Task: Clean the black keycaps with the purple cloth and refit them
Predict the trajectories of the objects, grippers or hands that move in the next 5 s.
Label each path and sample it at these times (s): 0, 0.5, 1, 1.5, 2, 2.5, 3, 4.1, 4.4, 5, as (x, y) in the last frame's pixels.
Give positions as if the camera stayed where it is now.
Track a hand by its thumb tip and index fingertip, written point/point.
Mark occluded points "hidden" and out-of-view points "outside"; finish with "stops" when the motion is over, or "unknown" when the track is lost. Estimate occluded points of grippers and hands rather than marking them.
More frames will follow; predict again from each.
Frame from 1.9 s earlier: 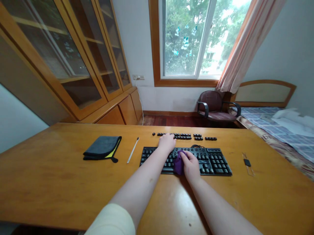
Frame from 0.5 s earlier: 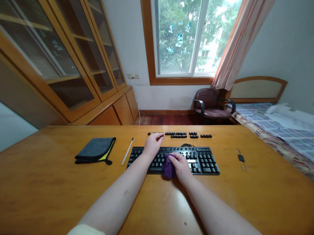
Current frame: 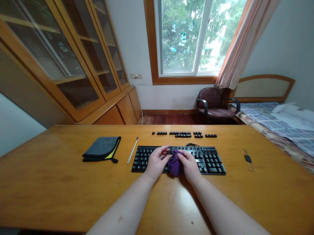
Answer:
black keycap: (170, 151) (172, 155) (172, 155) (173, 156) (173, 155) (173, 156) (174, 155) (172, 155) (173, 156) (174, 157)
left hand: (170, 156)/(170, 148) (172, 158)/(170, 152) (172, 157)/(171, 155) (173, 159)/(171, 157) (172, 157)/(171, 156) (173, 158)/(172, 156) (174, 158)/(172, 155) (172, 157)/(172, 152) (172, 158)/(174, 153) (173, 159)/(174, 154)

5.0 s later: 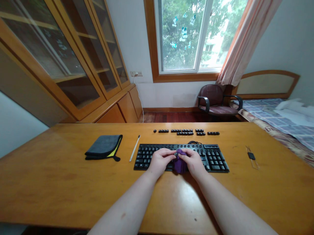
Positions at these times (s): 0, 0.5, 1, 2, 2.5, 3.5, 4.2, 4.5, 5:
black keycap: (176, 155) (176, 153) (177, 153) (175, 156) (176, 154) (176, 152) (174, 151) (174, 151) (167, 142)
left hand: (175, 156)/(176, 152) (174, 155)/(177, 150) (176, 156)/(177, 151) (173, 159)/(176, 156) (177, 157)/(176, 153) (174, 155)/(176, 149) (174, 154)/(174, 147) (173, 153)/(175, 149) (166, 143)/(168, 139)

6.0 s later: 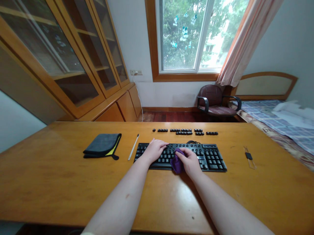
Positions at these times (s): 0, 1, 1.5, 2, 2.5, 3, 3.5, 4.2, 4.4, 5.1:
black keycap: hidden hidden hidden hidden hidden hidden hidden hidden (177, 131) (175, 150)
left hand: (166, 147)/(169, 145) (166, 147)/(169, 146) (166, 149)/(171, 148) (165, 149)/(169, 149) (167, 152)/(170, 151) (170, 151)/(171, 147) (175, 135)/(177, 133) (177, 136)/(178, 136) (176, 134)/(177, 134) (173, 151)/(176, 150)

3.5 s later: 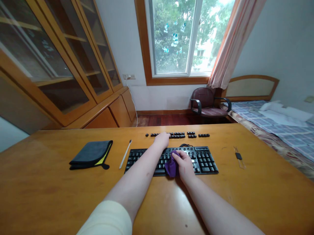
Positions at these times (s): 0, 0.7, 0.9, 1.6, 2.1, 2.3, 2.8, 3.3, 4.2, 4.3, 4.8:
black keycap: hidden hidden (170, 135) (167, 155) stops
left hand: (169, 140)/(170, 137) (171, 140)/(171, 140) (169, 138)/(169, 138) (165, 156)/(168, 155) (165, 158)/(166, 158) (166, 158)/(166, 157) (165, 157)/(165, 157) (167, 158)/(167, 159) (166, 157)/(167, 152) (165, 157)/(167, 151) (166, 158)/(166, 153)
right hand: (173, 154)/(173, 154) (173, 154)/(172, 153) (173, 153)/(172, 153) (168, 157)/(167, 152) (168, 159)/(167, 157) (169, 158)/(168, 157) (168, 159)/(167, 154) (170, 157)/(169, 156) (170, 156)/(168, 154) (171, 155)/(169, 153) (169, 159)/(167, 155)

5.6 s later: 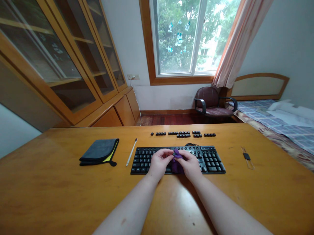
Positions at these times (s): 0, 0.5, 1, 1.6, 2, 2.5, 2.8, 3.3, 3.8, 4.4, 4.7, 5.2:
black keycap: (174, 154) (174, 154) (172, 152) (174, 157) (173, 153) (176, 155) (174, 153) (174, 153) (173, 153) (159, 144) (160, 145) (164, 149)
left hand: (173, 156)/(173, 153) (174, 157)/(173, 152) (173, 156)/(171, 149) (173, 159)/(174, 156) (172, 156)/(168, 155) (174, 159)/(172, 158) (172, 156)/(172, 152) (172, 155)/(172, 151) (173, 157)/(173, 151) (158, 146)/(160, 142) (161, 148)/(160, 142) (166, 151)/(165, 146)
right hand: (176, 157)/(174, 154) (179, 155)/(176, 154) (180, 154)/(179, 150) (178, 154)/(180, 155) (177, 155)/(178, 153) (180, 152)/(184, 155) (179, 153)/(182, 154) (178, 154)/(180, 154) (176, 156)/(178, 156) (180, 152)/(183, 153) stops

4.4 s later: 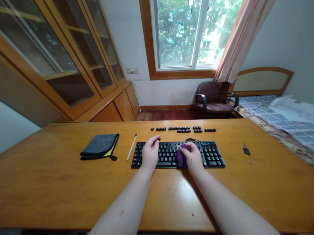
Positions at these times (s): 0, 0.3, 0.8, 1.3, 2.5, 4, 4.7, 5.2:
black keycap: (159, 139) (160, 140) (164, 143) (171, 146) (178, 155) (169, 146) stops
left hand: (158, 141)/(160, 137) (161, 142)/(160, 137) (166, 146)/(165, 141) (169, 149)/(172, 142) (177, 158)/(180, 154) (168, 148)/(172, 147) (168, 146)/(171, 147) (168, 145)/(170, 145)
right hand: (180, 146)/(183, 147) (180, 146)/(184, 148) (180, 146)/(183, 147) (176, 150)/(178, 150) (186, 143)/(188, 144) stops

